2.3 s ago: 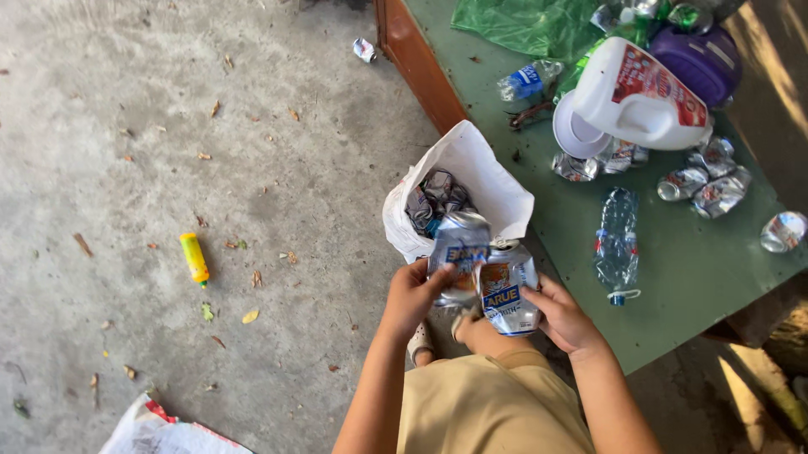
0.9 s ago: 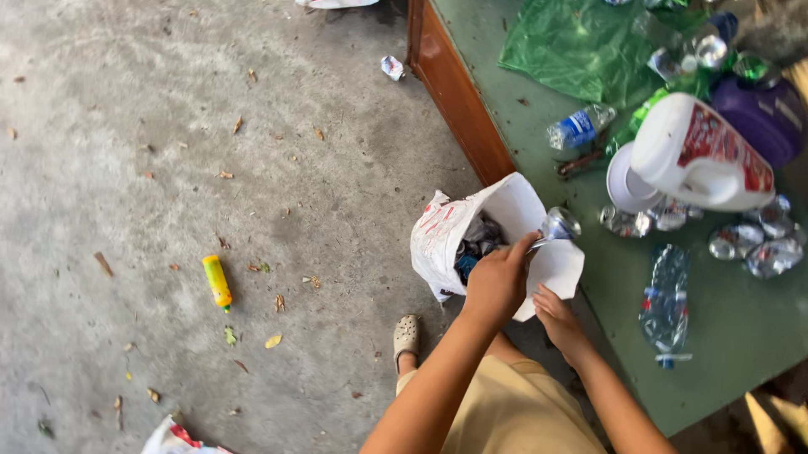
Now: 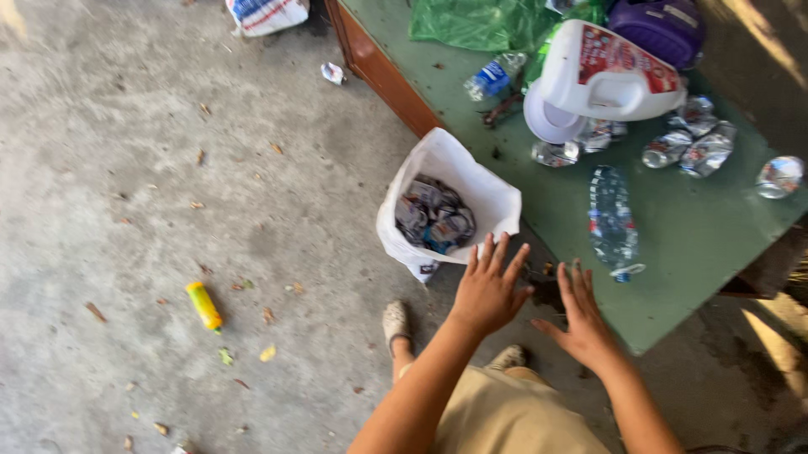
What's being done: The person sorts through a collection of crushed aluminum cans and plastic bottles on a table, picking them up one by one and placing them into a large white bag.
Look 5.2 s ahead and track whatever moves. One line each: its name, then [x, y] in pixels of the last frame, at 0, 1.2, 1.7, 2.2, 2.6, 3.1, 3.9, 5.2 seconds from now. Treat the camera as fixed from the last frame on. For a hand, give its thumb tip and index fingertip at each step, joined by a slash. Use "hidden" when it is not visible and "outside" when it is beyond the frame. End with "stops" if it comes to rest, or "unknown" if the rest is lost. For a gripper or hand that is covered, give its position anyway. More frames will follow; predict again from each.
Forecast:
dented silver aluminum can: [555, 153] [555, 153] [555, 153] [573, 199] [669, 239] [687, 271] [697, 257] [507, 163]
flattened silver beer can: [595, 135] [595, 135] [595, 135] [595, 135] [597, 189] [630, 210] [702, 289] [448, 209]
left hand: [530, 289]/[524, 243] [616, 256]/[600, 235] [584, 219]/[585, 199] [578, 224]/[576, 217] [611, 223]/[608, 209] [618, 213]/[612, 227] [708, 290]/[693, 270] [446, 209]/[445, 205]
right hand: [535, 324]/[564, 265] [678, 332]/[698, 294] [646, 275]/[647, 248] [633, 267]/[639, 246] [641, 278]/[643, 270] [656, 297]/[659, 295] [694, 279]/[684, 257] [522, 194]/[523, 185]

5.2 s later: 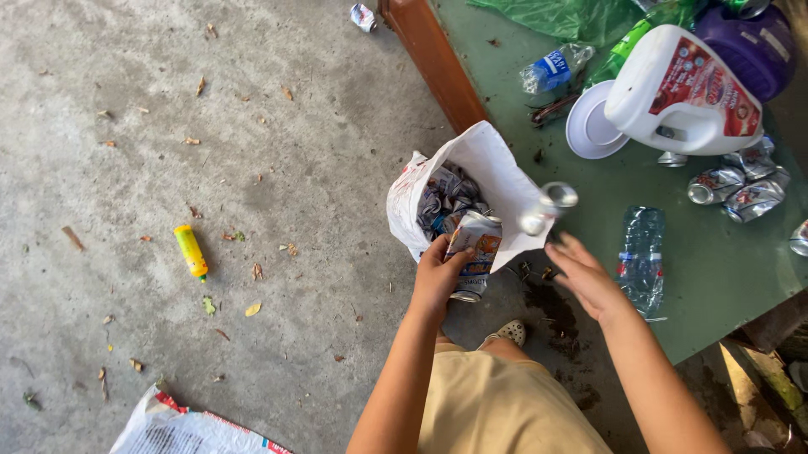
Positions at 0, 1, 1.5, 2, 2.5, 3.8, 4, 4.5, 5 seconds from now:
flattened silver beer can: [473, 252] [492, 195] hidden hidden hidden hidden hidden hidden hidden
left hand: [471, 252]/[471, 245] [486, 229]/[464, 185] [663, 337]/[672, 288] [471, 303]/[447, 276] [370, 336]/[347, 307] [267, 244]/[238, 227] [210, 199]/[181, 174] [115, 113]/[103, 78] [89, 58]/[96, 23]
right hand: [555, 251]/[557, 236] [566, 305]/[590, 272] [634, 285]/[570, 273] [522, 291]/[502, 265] [422, 328]/[408, 279] [305, 216]/[270, 180] [265, 190]/[235, 148] [191, 126]/[185, 74] [152, 85]/[183, 42]

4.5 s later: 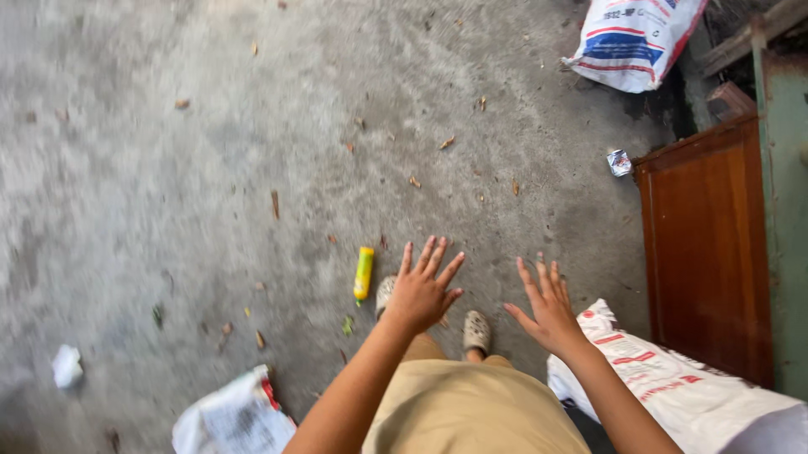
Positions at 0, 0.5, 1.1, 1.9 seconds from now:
left hand: [462, 292]/[461, 254] [456, 232]/[472, 200] [533, 182]/[552, 154] [700, 199]/[720, 189]
right hand: [505, 308]/[520, 261] [500, 274]/[539, 242] [561, 263]/[603, 242] [652, 270]/[700, 281]

